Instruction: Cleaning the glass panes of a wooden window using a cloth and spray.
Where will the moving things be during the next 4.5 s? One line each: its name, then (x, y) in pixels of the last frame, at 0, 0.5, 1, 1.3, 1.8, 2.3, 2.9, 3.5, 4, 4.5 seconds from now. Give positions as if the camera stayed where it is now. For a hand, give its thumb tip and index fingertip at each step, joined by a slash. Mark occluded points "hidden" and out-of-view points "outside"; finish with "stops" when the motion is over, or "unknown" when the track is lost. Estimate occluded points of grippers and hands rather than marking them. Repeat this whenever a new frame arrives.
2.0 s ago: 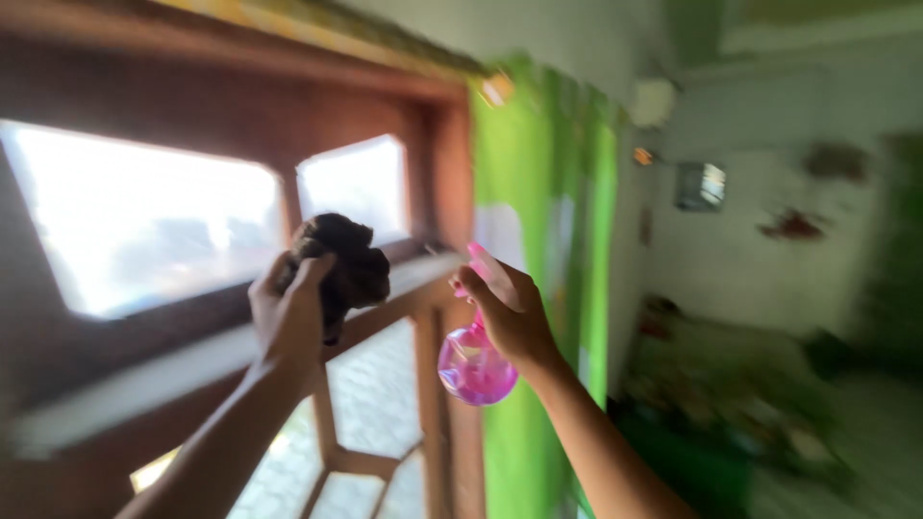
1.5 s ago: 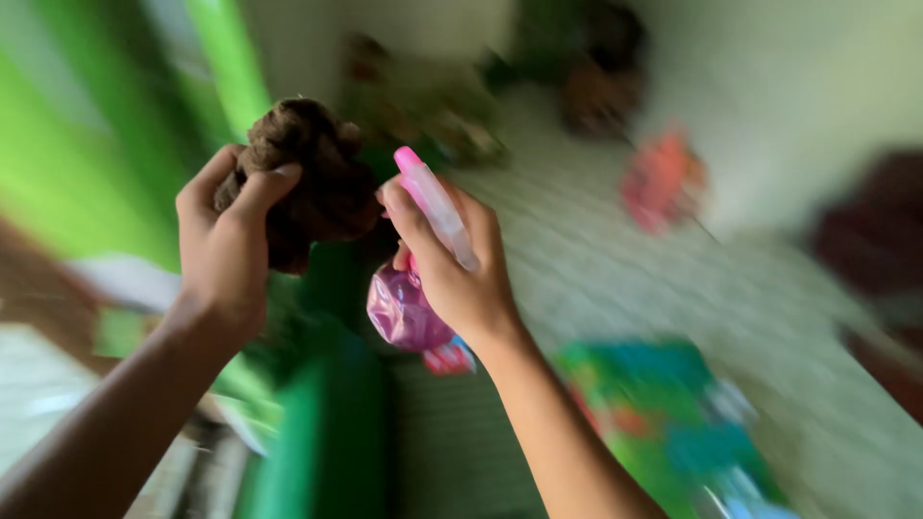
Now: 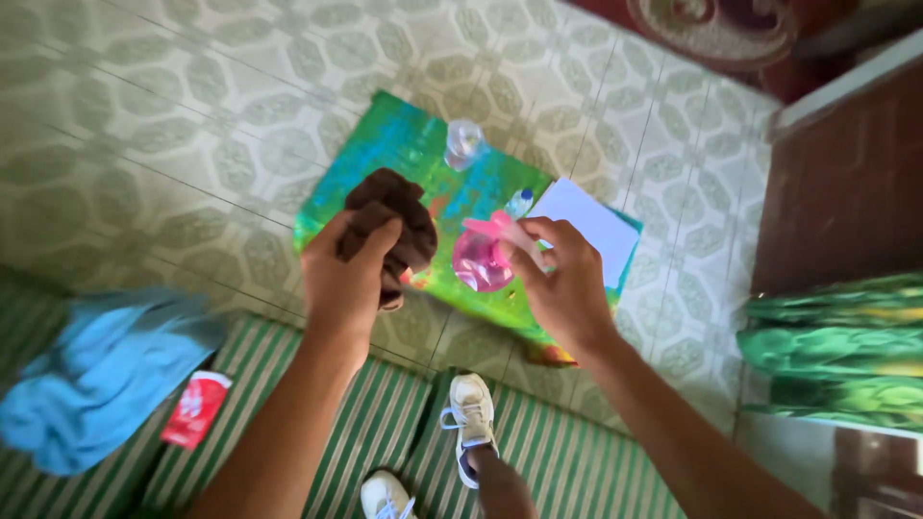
brown cloth: (392, 226) (410, 236) (419, 243) (400, 233) (271, 233) hidden hidden hidden hidden hidden
pink spray bottle: (489, 252) (496, 260) (489, 250) (472, 259) (472, 259) (472, 259) (472, 259) hidden hidden hidden
left hand: (396, 224)/(389, 223) (412, 233)/(406, 235) (421, 238)/(415, 241) (398, 227)/(394, 233) (204, 198)/(249, 189) unknown
right hand: (504, 242)/(516, 227) (502, 258)/(511, 247) (494, 243)/(498, 231) (479, 231)/(488, 212) (320, 225)/(336, 167) unknown

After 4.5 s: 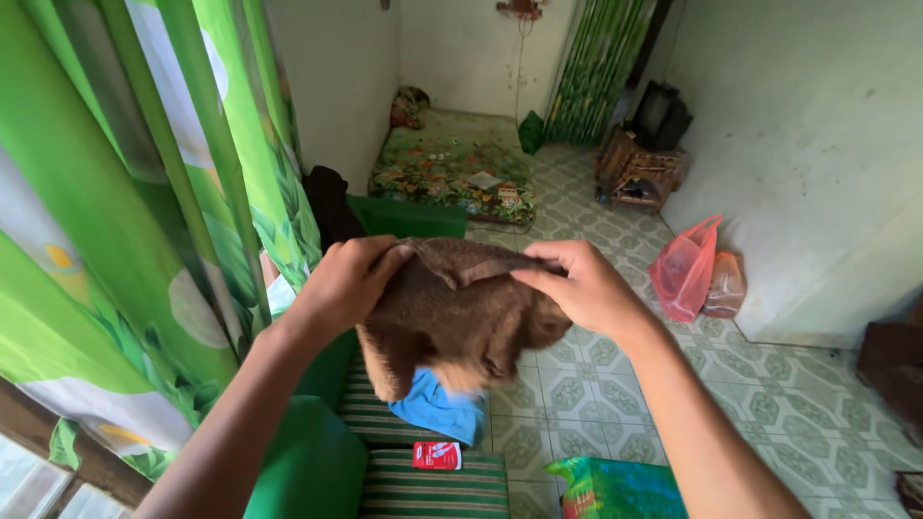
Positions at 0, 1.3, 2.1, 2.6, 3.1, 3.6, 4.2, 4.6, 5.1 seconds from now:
brown cloth: (459, 310) (391, 315) (349, 313) (346, 301) (228, 286) outside outside outside outside
left hand: (408, 254)/(404, 253) (282, 270)/(288, 267) (308, 234)/(336, 266) (320, 251)/(346, 244) (162, 274)/(130, 268) outside unknown
right hand: (516, 283)/(515, 279) (495, 267)/(497, 255) (347, 266)/(347, 240) (373, 162)/(341, 165) (271, 252)/(238, 222) outside outside outside outside

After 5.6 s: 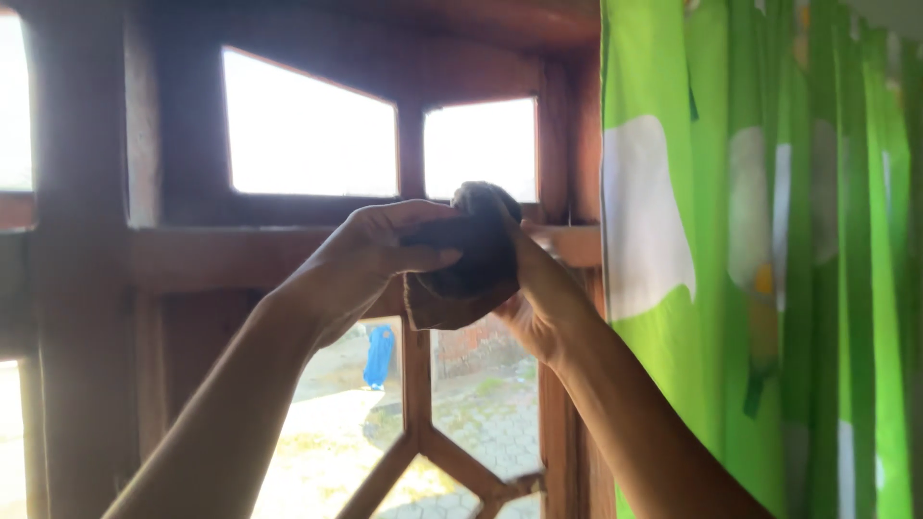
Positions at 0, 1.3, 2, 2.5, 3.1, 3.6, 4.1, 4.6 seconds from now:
brown cloth: (464, 259) (435, 208) (378, 241) (430, 215) (422, 261) (424, 277) (430, 315) (443, 269)
left hand: (452, 255)/(471, 219) (359, 270)/(304, 302) (353, 336)/(342, 344) (376, 327)/(369, 353) (391, 331)/(384, 341) (375, 354)/(366, 367) (384, 338)/(380, 359) (383, 314)/(378, 344)
right hand: (495, 208)/(477, 220) (424, 226)/(435, 171) (386, 259)/(394, 207) (424, 238)/(440, 197) (405, 287)/(408, 241) (421, 299)/(413, 254) (423, 333)/(431, 293) (511, 215)/(507, 169)

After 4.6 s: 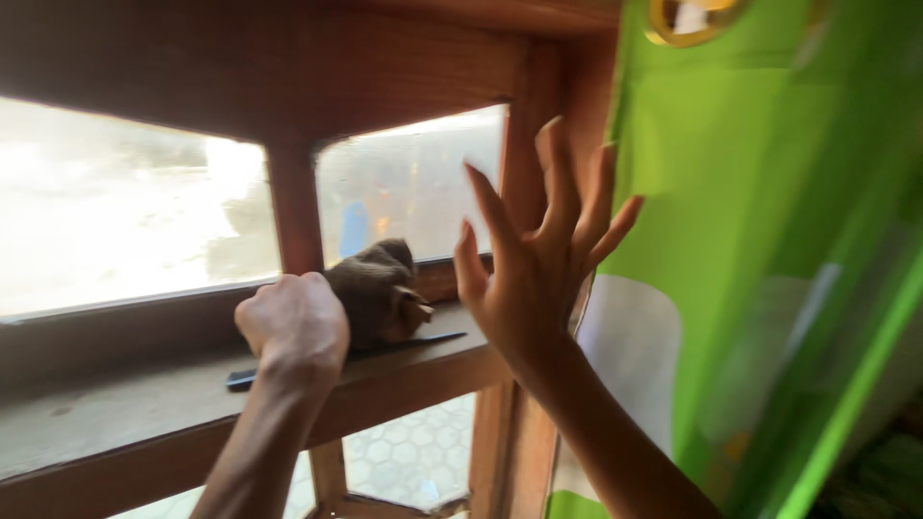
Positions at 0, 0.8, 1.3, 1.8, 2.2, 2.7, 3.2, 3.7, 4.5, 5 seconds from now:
brown cloth: (374, 296) (374, 296) (374, 296) (374, 296) (374, 296) (365, 337) (395, 286) (412, 269) (414, 280) (498, 286)
green patterned curtain: (750, 259) (823, 273) (830, 293) (797, 291) stops
left hand: (321, 302)/(312, 334) (315, 269)/(298, 287) (294, 280)/(290, 293) (292, 285)/(290, 296) (328, 301)/(329, 312) (319, 334)/(312, 345) (347, 334)/(329, 360) (370, 336)/(359, 357) (335, 348)/(326, 365) (325, 343)/(313, 344)
right hand: (463, 223)/(461, 175) (597, 203)/(590, 125) (716, 183)/(739, 127) (538, 230)/(587, 168) (400, 299)/(407, 246) (371, 343)/(344, 297) (409, 290)/(410, 253) (422, 269)/(423, 232) (420, 268)/(421, 236) (472, 276)/(470, 247)

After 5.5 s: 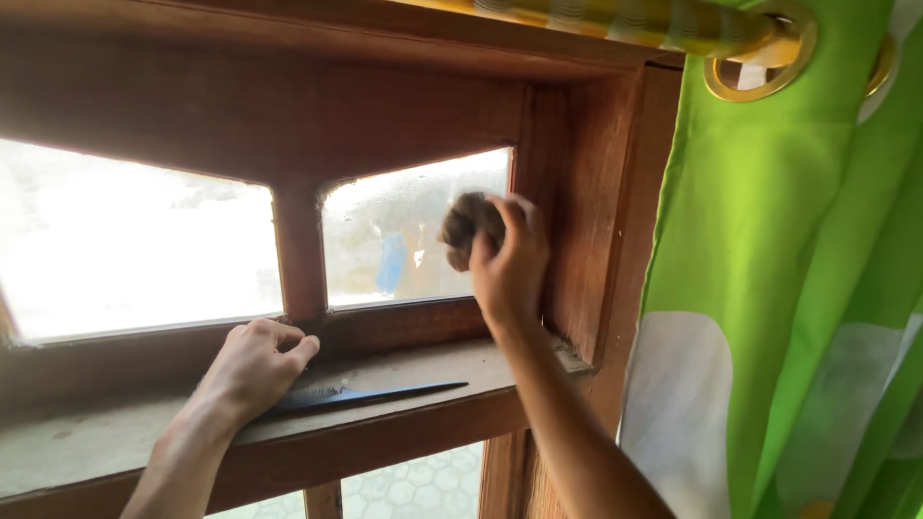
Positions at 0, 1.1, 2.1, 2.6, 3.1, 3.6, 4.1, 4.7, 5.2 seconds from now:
brown cloth: (472, 229) (351, 241) (350, 288) (322, 270) (388, 248) (304, 256) (276, 257) (299, 270) (412, 294)
left hand: (315, 344)/(309, 349) (339, 344)/(333, 361) (319, 330)/(313, 342) (296, 326)/(286, 343) (291, 335)/(280, 352) (285, 342)/(272, 361) (293, 333)/(283, 351) (307, 345)/(294, 372) (310, 343)/(309, 348)
right hand: (471, 233)/(475, 207) (387, 246)/(383, 219) (391, 298)/(388, 262) (368, 293)/(361, 260) (415, 263)/(404, 237) (327, 272)/(326, 240) (330, 244)/(332, 214) (344, 262)/(348, 232) (436, 290)/(430, 263)

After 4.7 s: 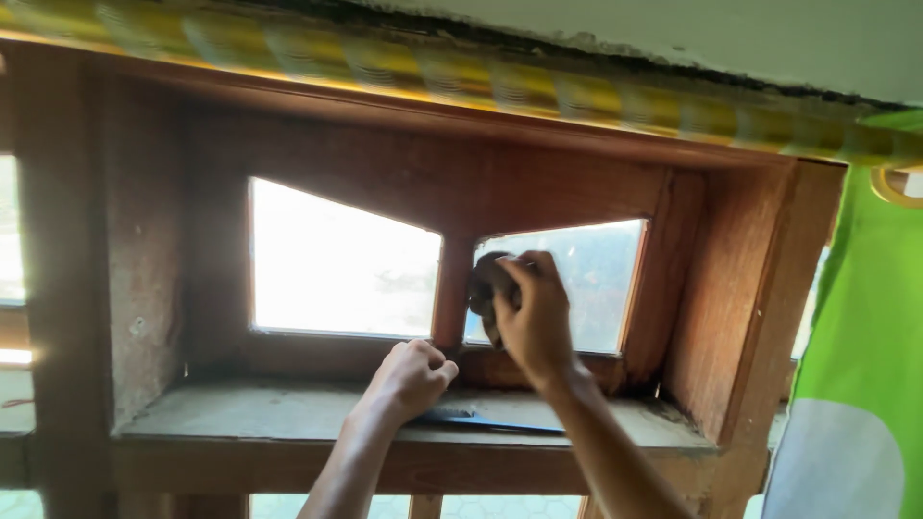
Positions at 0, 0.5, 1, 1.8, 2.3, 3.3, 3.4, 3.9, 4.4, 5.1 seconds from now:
brown cloth: (493, 291) (572, 323) (626, 276) (428, 308) (425, 310) (454, 277) (469, 284) (459, 266) (485, 304) (477, 297)
left hand: (452, 371)/(438, 395) (455, 369)/(451, 375) (469, 373)/(457, 376) (432, 355)/(431, 357) (402, 347)/(408, 354) (457, 290)/(442, 271) (475, 296)/(453, 274) (468, 277)/(476, 252) (491, 319)/(496, 286) (481, 299)/(485, 283)
right hand: (494, 296)/(499, 269) (578, 331)/(575, 303) (635, 271)/(637, 246) (433, 304)/(437, 274) (435, 296)/(443, 269) (500, 339)/(514, 363) (512, 342)/(524, 363) (518, 367)/(524, 384) (522, 371)/(527, 394) (511, 369)/(517, 389)

